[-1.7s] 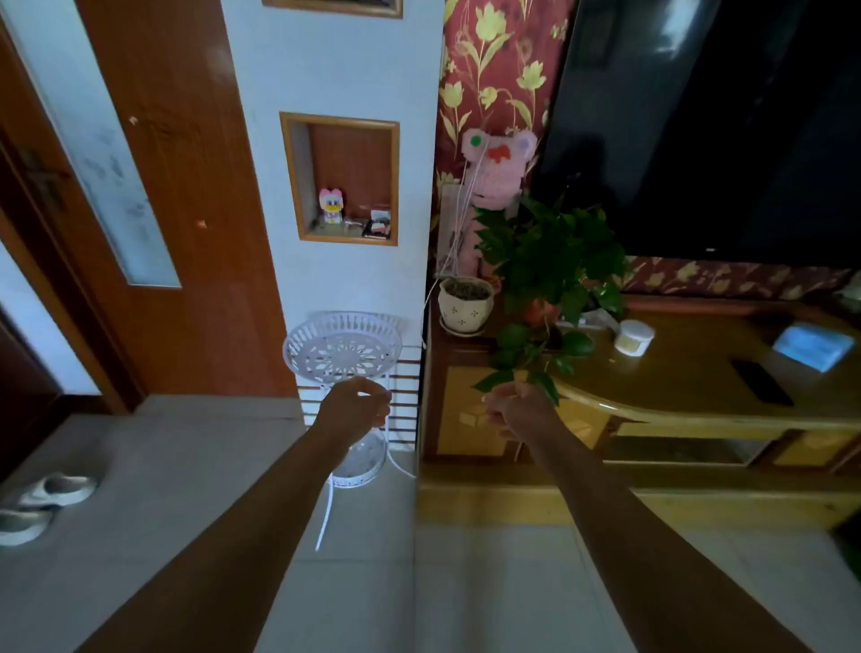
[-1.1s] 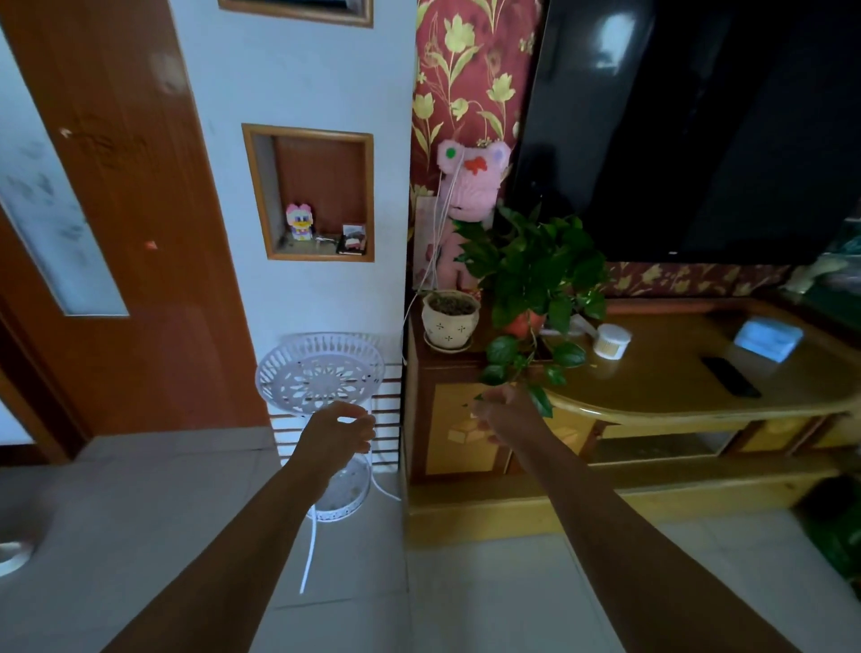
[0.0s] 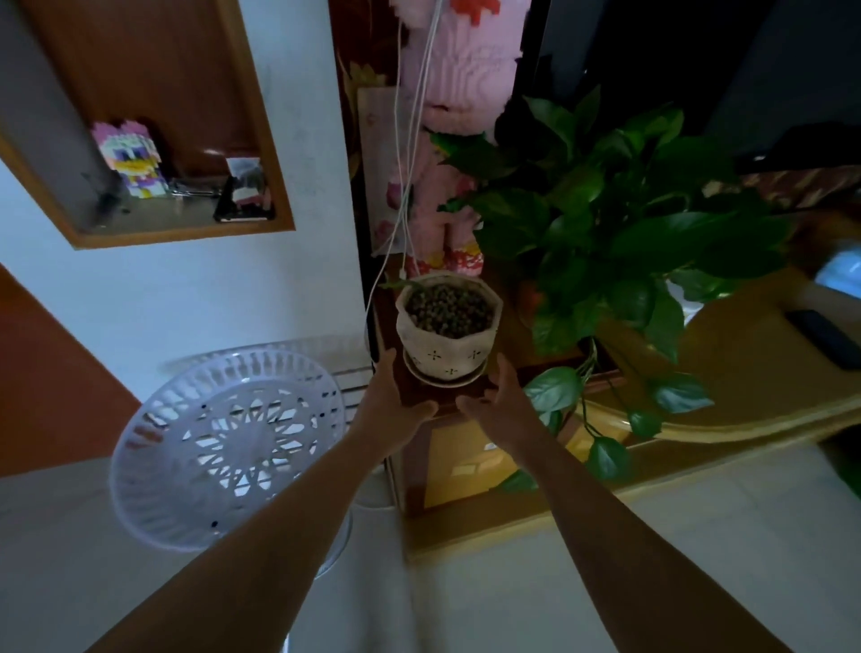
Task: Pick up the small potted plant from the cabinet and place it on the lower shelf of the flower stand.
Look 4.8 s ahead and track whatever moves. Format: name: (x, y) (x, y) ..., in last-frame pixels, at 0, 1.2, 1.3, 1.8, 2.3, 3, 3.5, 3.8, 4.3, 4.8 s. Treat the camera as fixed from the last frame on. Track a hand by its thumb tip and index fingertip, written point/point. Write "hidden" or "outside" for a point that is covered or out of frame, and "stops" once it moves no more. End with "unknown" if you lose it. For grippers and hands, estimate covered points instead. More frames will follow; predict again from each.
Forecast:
small plant in white octagonal pot: (448, 327) (450, 337) (450, 339) (430, 336) (399, 426) outside (376, 608) (352, 567) (318, 550) (310, 537)
left hand: (440, 405)/(400, 349) (440, 375)/(406, 318) (443, 378)/(407, 319) (419, 381)/(369, 313) (397, 483)/(317, 401) outside/(318, 619) (383, 638)/(325, 585) (364, 596)/(307, 556) (326, 562)/(282, 533) (314, 547)/(275, 526)
right hand: (453, 396)/(497, 349) (453, 375)/(486, 300) (452, 376)/(484, 301) (435, 377)/(460, 287) (412, 477)/(419, 352) outside/(408, 553) (396, 628)/(381, 536) (373, 588)/(358, 513) (331, 563)/(323, 495) (319, 548)/(313, 491)

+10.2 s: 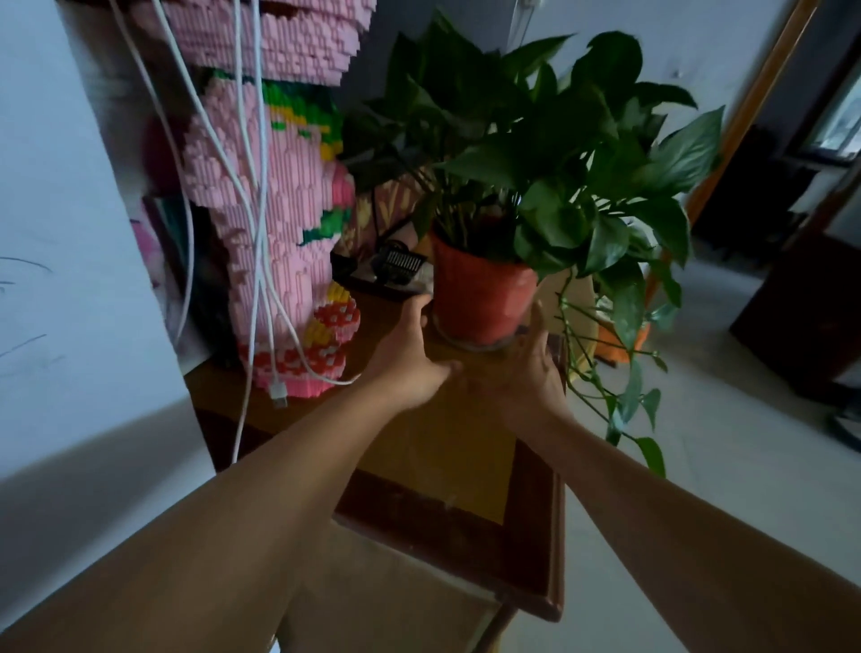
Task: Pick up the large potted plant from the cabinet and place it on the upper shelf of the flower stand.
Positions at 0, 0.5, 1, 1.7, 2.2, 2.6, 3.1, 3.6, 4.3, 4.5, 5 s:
large leafy plant in red pot: (491, 242) (489, 247) (491, 253) (508, 300) (510, 316) (511, 310) (552, 272) outside hidden hidden hidden
left hand: (460, 359)/(430, 284) (471, 322)/(428, 254) (479, 322)/(430, 253) (516, 394)/(435, 310) (501, 433)/(428, 325) (494, 444)/(480, 362) (540, 457)/(465, 286) unknown
right hand: (454, 374)/(533, 290) (460, 357)/(542, 277) (470, 349)/(543, 276) (502, 423)/(584, 326) (484, 455)/(585, 345) (479, 455)/(579, 335) (511, 474)/(634, 309) outside unknown

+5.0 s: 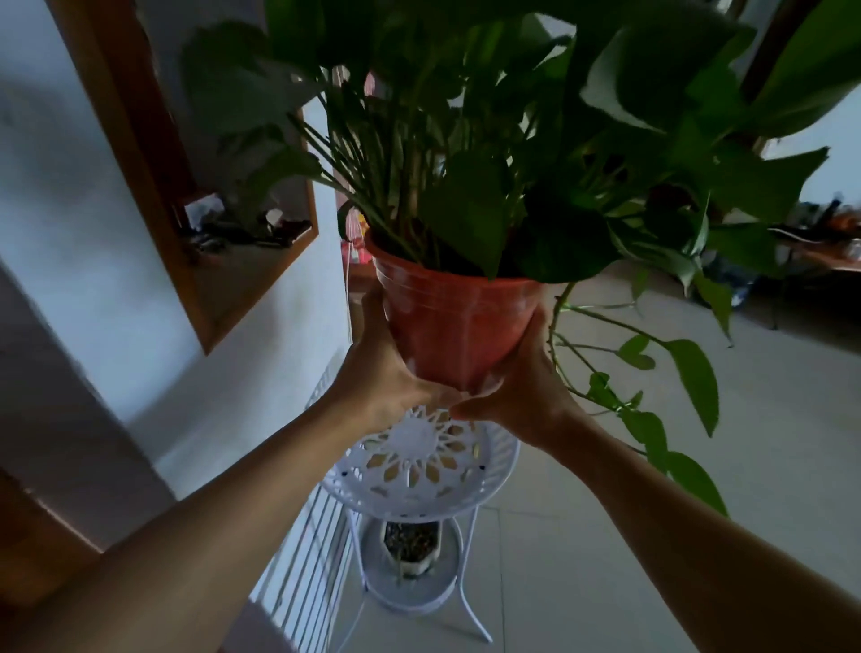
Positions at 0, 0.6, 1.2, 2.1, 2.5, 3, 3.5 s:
large leafy plant in red pot: (460, 269) (448, 358) (419, 370) (418, 383) (416, 388) (414, 393) (410, 402)
left hand: (485, 404)/(403, 276) (451, 450)/(401, 358) (426, 447)/(377, 372) (405, 444)/(364, 384) (390, 449)/(362, 392) (395, 450)/(364, 390) (399, 470)/(370, 413)
right hand: (448, 415)/(524, 292) (439, 458)/(497, 371) (409, 453)/(462, 372) (420, 446)/(459, 385) (412, 453)/(457, 400) (409, 467)/(462, 398) (402, 469)/(455, 408)

